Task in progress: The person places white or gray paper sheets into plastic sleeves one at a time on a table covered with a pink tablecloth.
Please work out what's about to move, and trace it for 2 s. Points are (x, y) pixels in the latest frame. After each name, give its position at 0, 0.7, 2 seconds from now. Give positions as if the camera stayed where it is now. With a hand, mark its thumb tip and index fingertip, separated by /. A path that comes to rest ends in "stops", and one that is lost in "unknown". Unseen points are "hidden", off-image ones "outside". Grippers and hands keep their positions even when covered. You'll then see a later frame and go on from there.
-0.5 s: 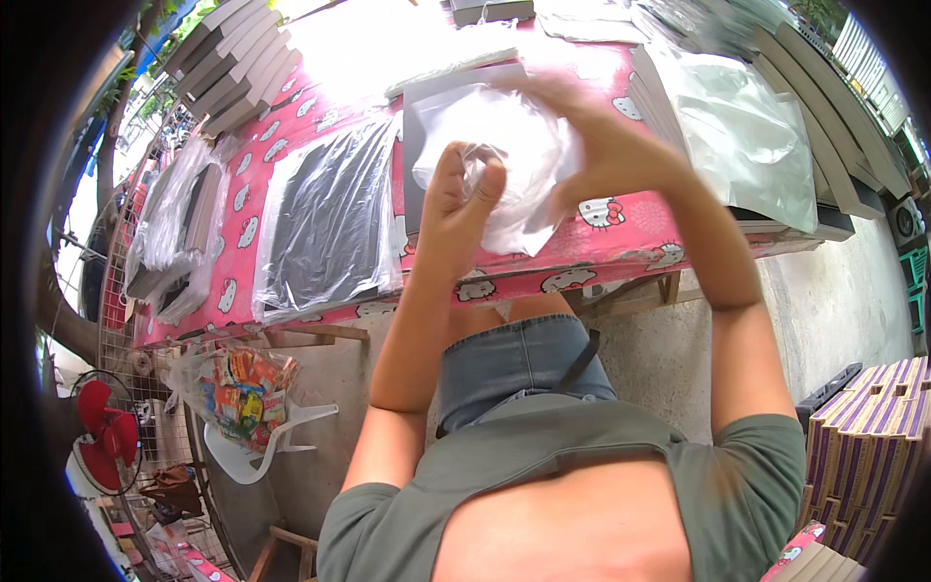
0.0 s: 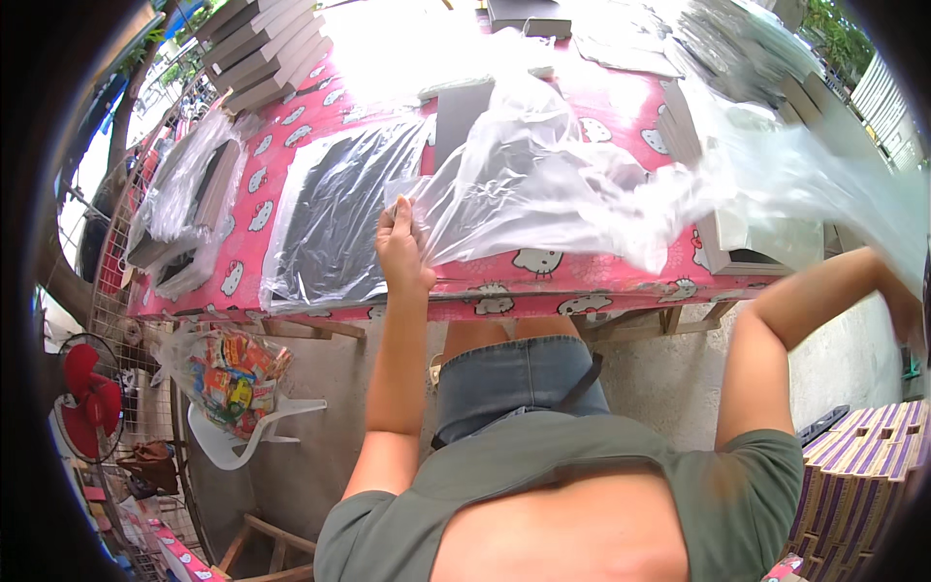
clear plastic sleeve: (516, 201) (546, 268) (537, 256)
clear plastic sleeve: (807, 182) (741, 65) hidden
left hand: (403, 195)/(410, 197) (484, 185)/(486, 171) (451, 233)/(453, 233)
right hand: (831, 139)/(832, 135) (705, 94)/(708, 78) (650, 191)/(640, 195)

